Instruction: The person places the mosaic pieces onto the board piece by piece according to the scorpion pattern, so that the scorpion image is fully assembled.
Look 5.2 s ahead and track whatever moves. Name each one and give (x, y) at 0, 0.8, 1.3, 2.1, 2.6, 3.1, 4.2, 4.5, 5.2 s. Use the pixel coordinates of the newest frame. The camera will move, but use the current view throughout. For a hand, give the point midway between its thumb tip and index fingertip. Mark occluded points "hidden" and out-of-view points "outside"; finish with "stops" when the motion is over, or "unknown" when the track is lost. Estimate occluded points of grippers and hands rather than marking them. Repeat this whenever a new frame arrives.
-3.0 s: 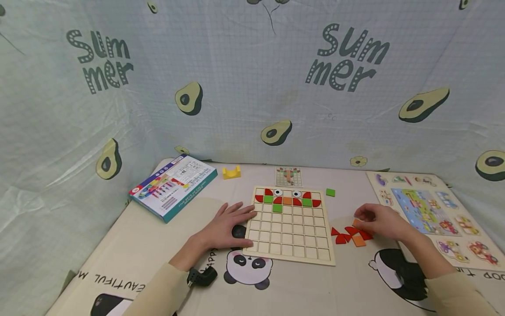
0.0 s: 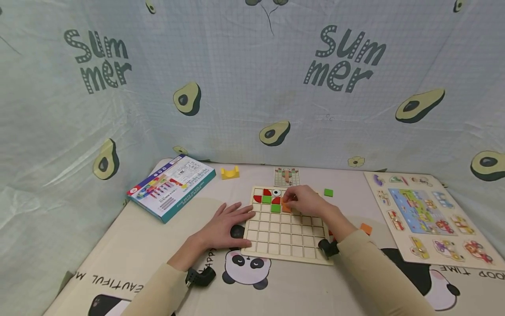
right hand: (282, 204) (285, 202) (305, 203) (342, 214) (353, 219) (347, 211) (330, 192) (327, 192) (326, 194)

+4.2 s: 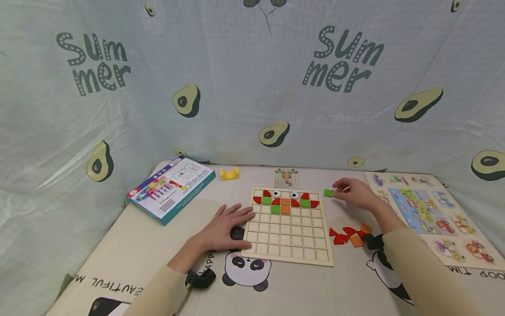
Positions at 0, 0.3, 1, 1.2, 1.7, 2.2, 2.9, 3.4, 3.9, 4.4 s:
green square tile: (328, 193) (329, 193) (328, 194) (328, 194) (317, 199) (301, 204) (295, 210) stops
right hand: (330, 192) (327, 192) (326, 194) (326, 193) (315, 196) (299, 202) (292, 208) (292, 209) (299, 204) (315, 207)

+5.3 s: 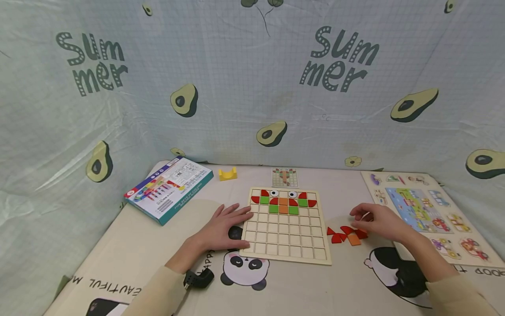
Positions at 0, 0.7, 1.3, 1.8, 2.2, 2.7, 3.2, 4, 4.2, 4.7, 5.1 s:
red quarter-circle tile: (347, 229) (347, 229) (347, 229) (347, 229) (347, 230) (345, 225) (330, 216) (313, 213) (307, 213) (293, 213) (282, 214)
right hand: (347, 222) (356, 229) (353, 231) (341, 231) (341, 232) (339, 227) (324, 218) (307, 215) (301, 213) (287, 211) (278, 212)

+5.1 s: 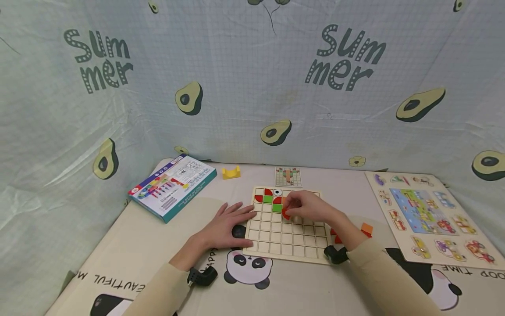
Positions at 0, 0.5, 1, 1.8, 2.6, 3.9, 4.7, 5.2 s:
orange square tile: (367, 228) (367, 228) (367, 228) (367, 228) (367, 228) (367, 228) (367, 226) (358, 220)
right hand: (282, 211) (273, 213) (272, 214) (285, 208) (322, 211) (360, 229) (360, 228) (352, 220)

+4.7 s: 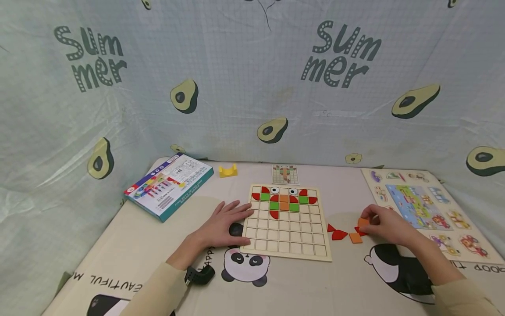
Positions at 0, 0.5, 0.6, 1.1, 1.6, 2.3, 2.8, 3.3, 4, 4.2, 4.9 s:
orange square tile: (363, 223) (354, 217) (349, 216) (315, 212) (293, 211) (283, 214) stops
right hand: (357, 225) (348, 216) (342, 215) (309, 210) (288, 210) (279, 213) (282, 213) (299, 212) (331, 220) (338, 222) (356, 230)

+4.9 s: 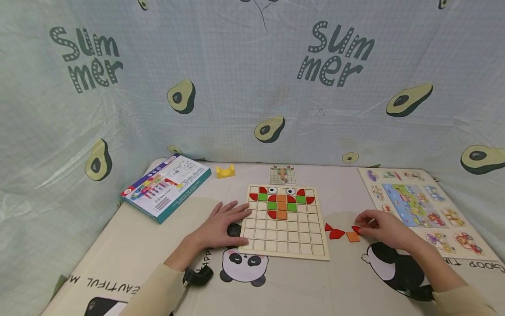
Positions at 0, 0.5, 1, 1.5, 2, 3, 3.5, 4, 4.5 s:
red quarter-circle tile: (357, 229) (357, 227) (358, 226) (345, 224) (323, 220) (294, 216) stops
right hand: (353, 228) (350, 230) (351, 228) (339, 223) (318, 220) (290, 216) stops

